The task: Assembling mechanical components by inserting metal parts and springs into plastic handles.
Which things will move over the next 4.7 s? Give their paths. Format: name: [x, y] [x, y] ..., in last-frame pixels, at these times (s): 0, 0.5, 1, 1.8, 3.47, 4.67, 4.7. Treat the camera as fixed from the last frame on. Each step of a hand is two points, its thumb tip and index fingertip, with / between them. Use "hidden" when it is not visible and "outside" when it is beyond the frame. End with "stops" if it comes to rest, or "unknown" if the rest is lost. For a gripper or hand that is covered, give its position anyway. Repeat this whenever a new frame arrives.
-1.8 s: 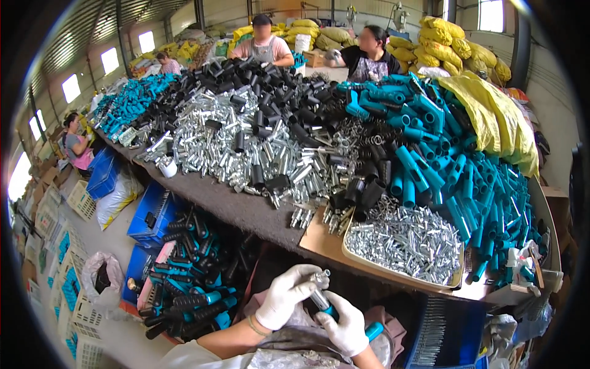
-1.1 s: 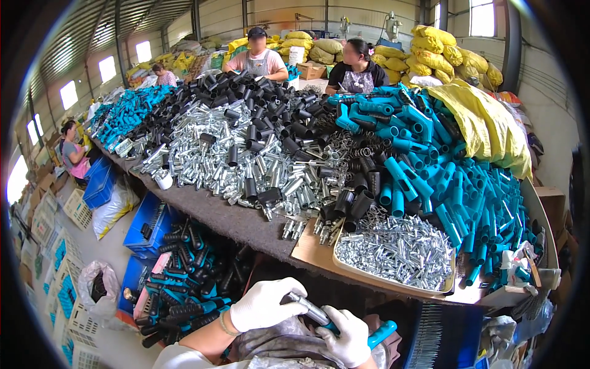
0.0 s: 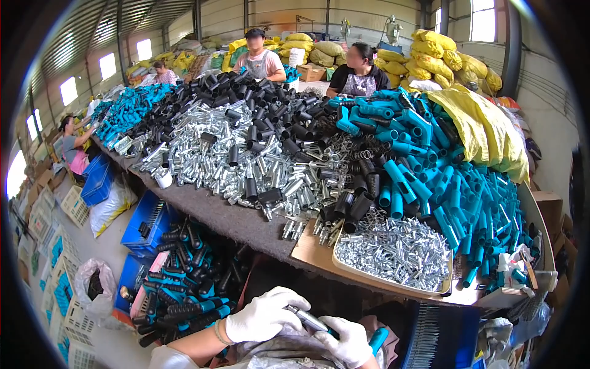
left hand: [291, 323]/[304, 319] [301, 324]/[308, 311] [298, 319]/[301, 310] [301, 318]/[306, 305] [308, 332]/[311, 326] [329, 332]/[328, 321] [331, 330]/[329, 320]
right hand: [315, 336]/[320, 321] [316, 338]/[320, 322] [316, 337]/[320, 323] [317, 338]/[321, 323] [335, 294]/[327, 292] [323, 298]/[319, 298] [323, 298]/[319, 299]

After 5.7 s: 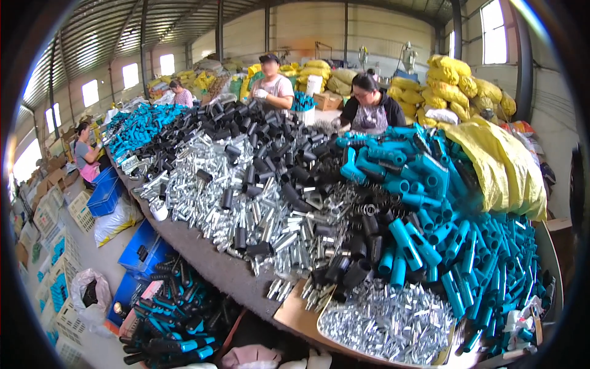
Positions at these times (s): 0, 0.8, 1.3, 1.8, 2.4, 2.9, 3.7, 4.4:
left hand: [307, 366]/[310, 362] outside/[316, 368] outside [318, 363]/[318, 358] [317, 362]/[322, 359] [318, 364]/[326, 362] outside outside/[312, 362]
right hand: [318, 348]/[319, 346] [319, 354]/[319, 349] [323, 356]/[323, 350] [322, 352]/[321, 347] [310, 357]/[314, 350] [315, 355]/[318, 349] [323, 350]/[323, 348] [323, 345]/[316, 350]

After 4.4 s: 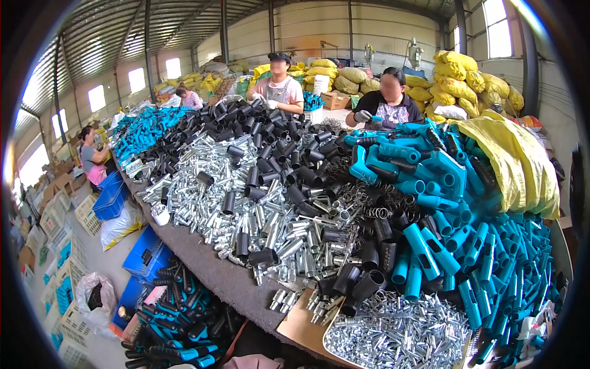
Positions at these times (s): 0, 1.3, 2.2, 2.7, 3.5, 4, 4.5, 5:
slotted silver metal tube: hidden hidden hidden hidden hidden hidden [319, 208] [291, 291]
left hand: outside outside [192, 280]/[182, 263] [228, 301]/[225, 295] [313, 288]/[325, 262] [314, 224]/[324, 211] [318, 219]/[317, 210] [289, 299]/[294, 284]
right hand: [324, 350]/[318, 355] [318, 358]/[320, 355] outside/[332, 368] outside [304, 307]/[322, 292] [301, 311]/[314, 307] stops

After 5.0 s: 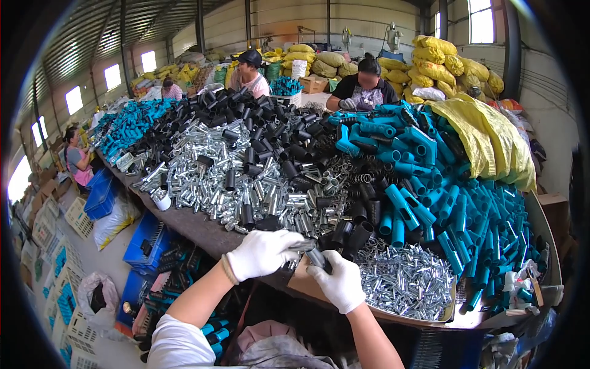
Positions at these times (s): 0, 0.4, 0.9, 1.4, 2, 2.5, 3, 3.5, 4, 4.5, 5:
silver metal sleeve: [316, 258] [299, 282] [302, 345] [287, 335] [281, 336] [289, 334] [287, 323] [287, 287] [292, 270] [288, 277] [288, 277]
slotted silver metal tube: [301, 245] [285, 282] [294, 313] [306, 347] [303, 349] [305, 346] [306, 334] [310, 277] [300, 261] stops
tangled dark coil springs: hidden hidden hidden hidden [377, 244] [437, 187] [450, 175] [429, 268] [336, 318] [326, 325] [323, 333]
left hand: [299, 253]/[303, 240] [284, 295]/[281, 275] [290, 339]/[296, 330] [298, 350]/[297, 328] [296, 347]/[291, 327] [305, 348]/[301, 327] [303, 330]/[302, 314] [294, 290]/[293, 280] [302, 282]/[302, 270] [306, 329]/[314, 308] [316, 341]/[318, 326]
right hand: [308, 266]/[321, 260] [305, 288]/[304, 272] [299, 350]/[301, 339] [309, 346]/[307, 342] [377, 247]/[384, 239] [454, 181]/[455, 175] [465, 182]/[466, 176] [432, 267]/[429, 257] [358, 325]/[357, 314] [340, 335]/[342, 326] [326, 339]/[329, 325]

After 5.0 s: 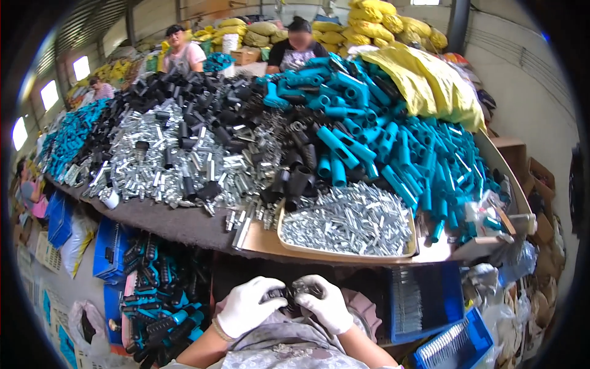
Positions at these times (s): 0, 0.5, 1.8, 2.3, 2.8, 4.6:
silver metal sleeve: [240, 238] [240, 238] [240, 238] [238, 241] [235, 229] [305, 329]
slotted silver metal tube: [247, 221] [247, 221] [247, 221] [248, 226] [246, 217] [321, 328]
tangled dark coil springs: [291, 293] [322, 287] [300, 302] [321, 286] [295, 285] hidden
single dark coil spring: hidden [256, 263] [215, 226] stops
left hand: [286, 303]/[284, 287] [239, 270]/[243, 264] [284, 270]/[280, 256] [252, 241]/[245, 229] [232, 235]/[232, 225] [304, 342]/[315, 322]
right hand: [297, 299]/[296, 284] [322, 288]/[321, 277] [292, 322]/[286, 316] [310, 301]/[303, 296] [304, 303]/[298, 292] [315, 331]/[309, 311]

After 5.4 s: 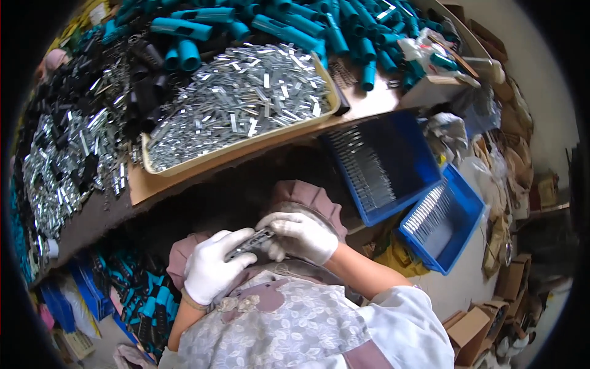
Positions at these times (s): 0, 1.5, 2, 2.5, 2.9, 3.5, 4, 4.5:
silver metal sleeve: [240, 251] [258, 242] [254, 243] [235, 244] [172, 250] [177, 244] [177, 251] [178, 268]
slotted silver metal tube: [260, 239] [275, 229] [271, 227] [251, 217] [176, 227] [184, 226] [184, 231] [192, 242]
tangled dark coil springs: hidden [283, 222] [281, 216] [261, 200] [179, 208] [189, 210] [191, 216] [201, 225]
thin steel firing pin rod: hidden hidden hidden [298, 209] [203, 244] [216, 247] [216, 248] [251, 203]
left hand: [255, 258]/[250, 232] [264, 250]/[257, 235] [263, 247]/[255, 232] [254, 250]/[239, 227] [185, 256]/[171, 242] [182, 250]/[177, 240] [181, 254]/[174, 243] [195, 264]/[182, 251]
right hand: [272, 223]/[257, 229] [431, 200]/[431, 198] [438, 200]/[438, 201] [306, 211]/[306, 200] [214, 247]/[201, 237] [223, 255]/[219, 243] [225, 254]/[220, 246] [268, 199]/[266, 196]

